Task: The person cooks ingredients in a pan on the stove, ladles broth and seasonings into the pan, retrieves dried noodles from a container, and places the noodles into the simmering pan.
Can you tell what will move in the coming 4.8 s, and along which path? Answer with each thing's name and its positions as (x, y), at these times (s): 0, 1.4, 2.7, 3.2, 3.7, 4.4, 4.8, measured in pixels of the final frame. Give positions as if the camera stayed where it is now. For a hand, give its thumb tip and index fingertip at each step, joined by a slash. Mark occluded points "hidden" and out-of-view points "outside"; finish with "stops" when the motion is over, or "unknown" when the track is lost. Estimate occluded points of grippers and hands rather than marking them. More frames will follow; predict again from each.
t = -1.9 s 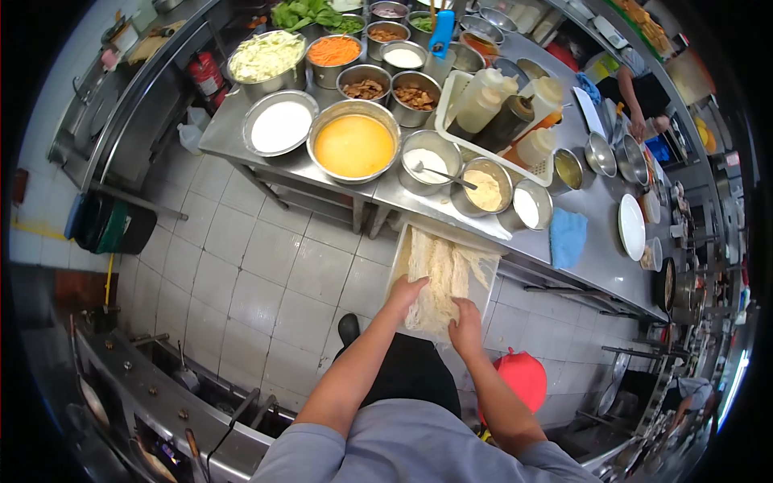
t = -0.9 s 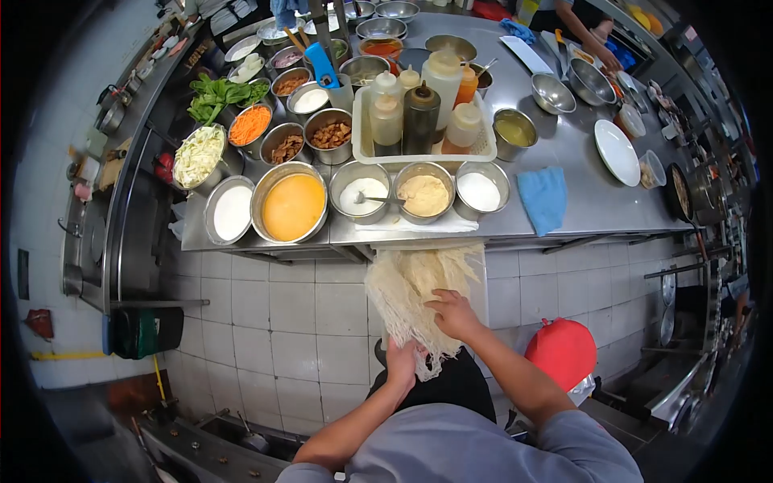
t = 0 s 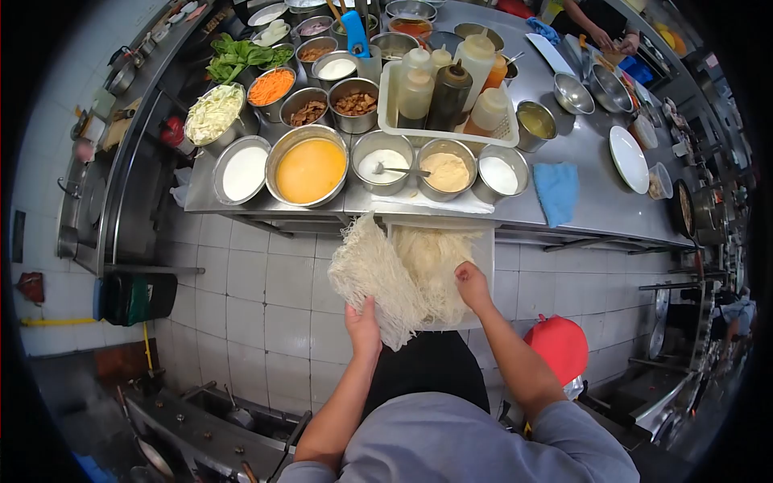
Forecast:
large dried noodle block: (374, 280) (285, 268) (279, 331) hidden hidden (293, 331) (289, 330)
left hand: (372, 295)/(363, 285) (279, 293)/(270, 285) (275, 351)/(264, 345) unknown
right hand: (452, 277)/(452, 274) (447, 307)/(446, 307) (409, 264)/(400, 259) (431, 261)/(426, 256) (413, 254)/(410, 251) (405, 258)/(404, 253) (421, 260)/(418, 262)

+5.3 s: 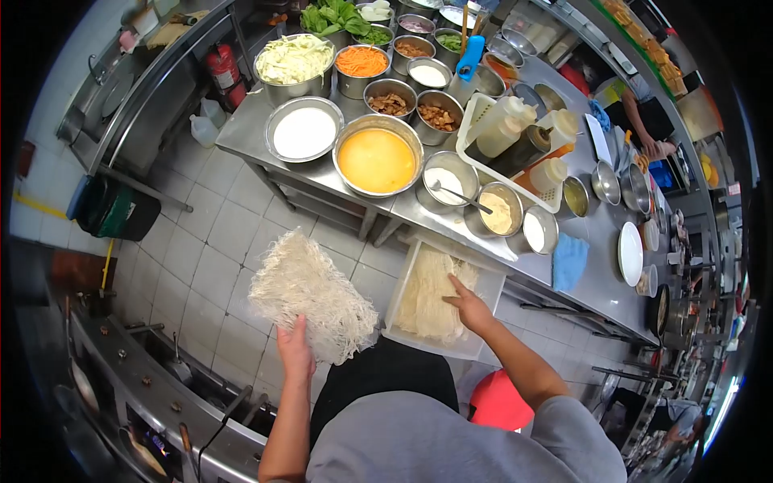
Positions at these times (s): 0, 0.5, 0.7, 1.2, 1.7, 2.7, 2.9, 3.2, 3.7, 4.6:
large dried noodle block: (310, 297) (320, 303) (318, 307) (320, 310) (339, 310) (331, 320) (324, 322) (327, 323) (329, 322) (345, 299)
narrower dried noodle block: (432, 296) (437, 295) (438, 296) (442, 301) (451, 321) (440, 307) (440, 305) (437, 304) (433, 309) (444, 299)
left hand: (301, 314)/(289, 300) (310, 320)/(298, 302) (307, 324)/(294, 305) (309, 325)/(298, 307) (326, 322)/(316, 303) (317, 329)/(307, 312) (312, 332)/(301, 316) (315, 332)/(304, 320) (317, 332)/(307, 318) (332, 309)/(323, 293)
right hand: (458, 303)/(448, 297) (431, 315)/(443, 315) (444, 307)/(449, 302) (460, 323)/(461, 310) (462, 356)/(465, 340) (457, 309)/(455, 304) (457, 308)/(456, 304) (452, 307)/(452, 308) (451, 307)/(454, 306) (509, 336)/(512, 334)

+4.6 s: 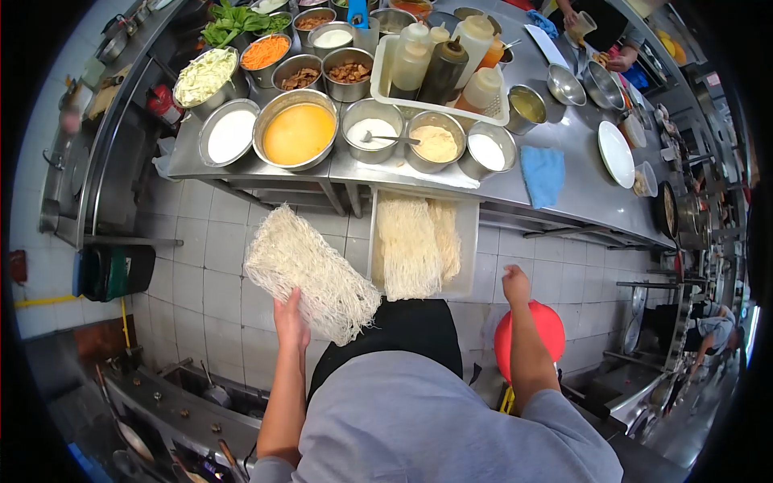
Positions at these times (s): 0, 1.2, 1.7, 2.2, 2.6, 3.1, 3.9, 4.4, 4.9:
large dried noodle block: (309, 274) (356, 266) (359, 268) (357, 269) (357, 268) (356, 267) (354, 266) (343, 263) (339, 263)
left hand: (297, 286)/(289, 274) (345, 278)/(338, 263) stops
right hand: (505, 270)/(507, 266) (426, 265)/(429, 254) (428, 272)/(426, 259) (424, 273)/(420, 259) (421, 271)/(423, 257) (426, 266)/(429, 253) (444, 251)/(444, 250) (497, 258)/(493, 253) (510, 271)/(516, 264)

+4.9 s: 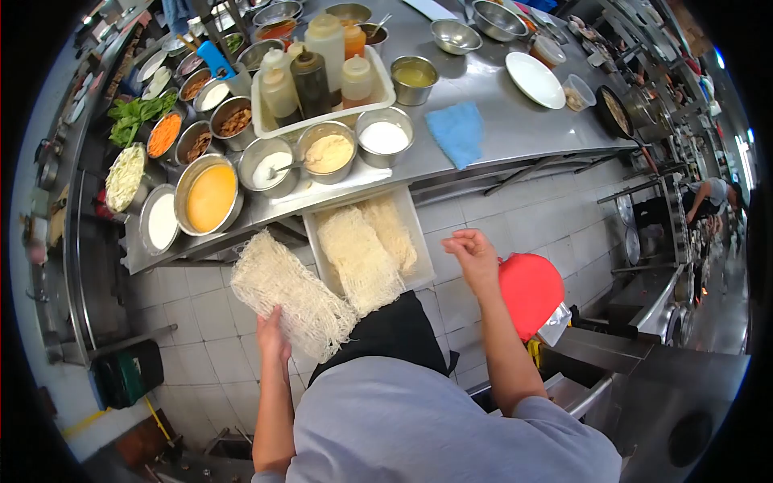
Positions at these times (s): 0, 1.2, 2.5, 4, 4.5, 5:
large dried noodle block: (291, 296) (291, 313) (311, 307) (294, 318) (249, 373) (322, 359)
narrower dried noodle block: (360, 258) (389, 261) (376, 276) hidden hidden hidden
left hand: (278, 305)/(269, 296) (278, 322)/(273, 314) (300, 317)/(295, 302) (269, 305)/(280, 298) (232, 340)/(252, 317) (301, 331)/(313, 330)
right hand: (448, 243)/(452, 234) (405, 249)/(396, 243) (408, 273)/(404, 254) (315, 342)/(304, 311) (334, 332)/(321, 319) (337, 309)/(329, 306)

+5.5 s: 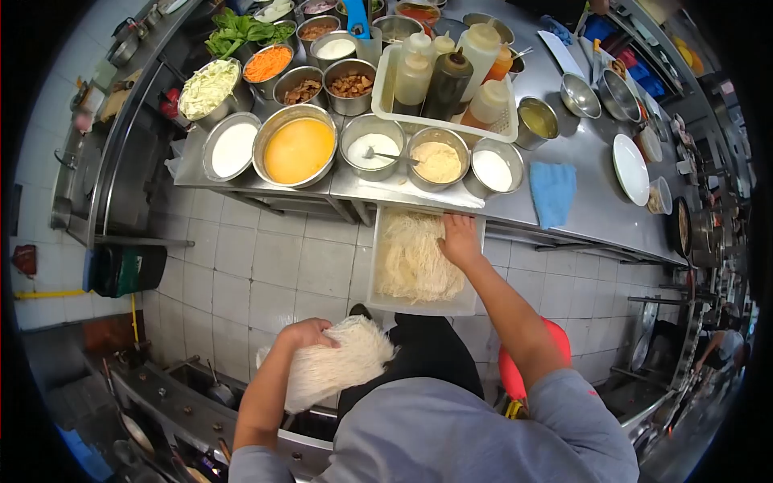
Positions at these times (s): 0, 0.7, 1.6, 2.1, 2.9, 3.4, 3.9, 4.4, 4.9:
large dried noodle block: (333, 361) (374, 324) (327, 302) (222, 374) (150, 422) outside outside outside outside
translucent plastic noodle bin: (425, 260) (419, 262) (411, 214) (411, 214) hidden hidden hidden hidden hidden
long steel ladle with wooden handle: (222, 471) (222, 471) (222, 471) (222, 471) (222, 471) (222, 471) outside outside (141, 465)
left hand: (341, 341)/(338, 331) (383, 323)/(382, 304) (314, 293)/(295, 282) (200, 388)/(198, 377) (190, 447)/(192, 439) outside outside outside outside
right hand: (439, 233)/(445, 206) (445, 236)/(454, 214) (394, 300)/(399, 271) (234, 364)/(229, 341) (151, 425)/(148, 417) (200, 478)/(205, 480) (241, 455)/(235, 452) (192, 469)/(196, 468) (129, 428)/(133, 431)

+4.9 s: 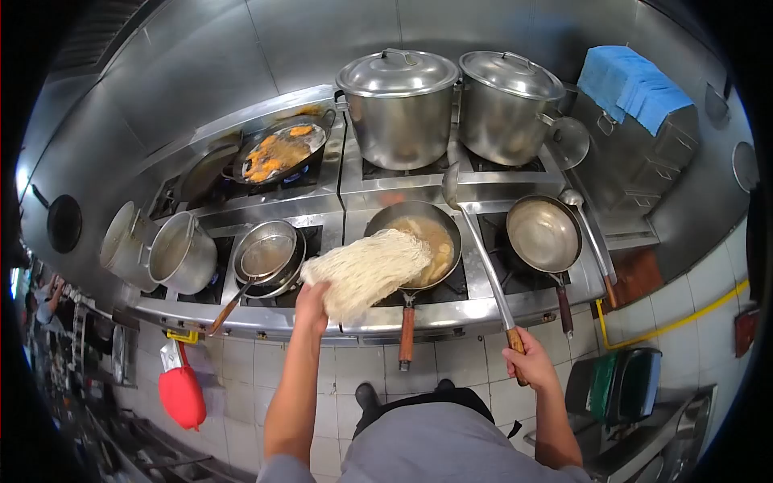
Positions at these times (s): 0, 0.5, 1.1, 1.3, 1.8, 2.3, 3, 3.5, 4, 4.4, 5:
large dried noodle block: (366, 270) (385, 252) (376, 227) (374, 224) (372, 239) (384, 256) (384, 256) (387, 239) (385, 231) (384, 252) (388, 251)
long steel ladle with wooden handle: (486, 262) (483, 297) (481, 265) (477, 276) (484, 298) (495, 282) (477, 247) (489, 276) (484, 296) (494, 282) (450, 239)
left hand: (328, 280)/(328, 269) (353, 245)/(337, 244) (347, 233)/(335, 217) (348, 234)/(337, 216) (345, 234)/(334, 226) (331, 260)/(333, 268) (334, 287)/(324, 286) (353, 247)/(328, 227) (348, 237)/(325, 222) (353, 261)/(339, 254) (334, 273)/(325, 269)
right hand: (503, 350)/(506, 329) (552, 344)/(545, 327) (549, 306)/(540, 278) (529, 318)/(519, 292) (544, 337)/(533, 325) (554, 326)/(542, 307) (544, 304)/(535, 265) (564, 314)/(547, 283) (540, 328)/(527, 312) (555, 323)/(544, 302) (508, 297)/(498, 259)

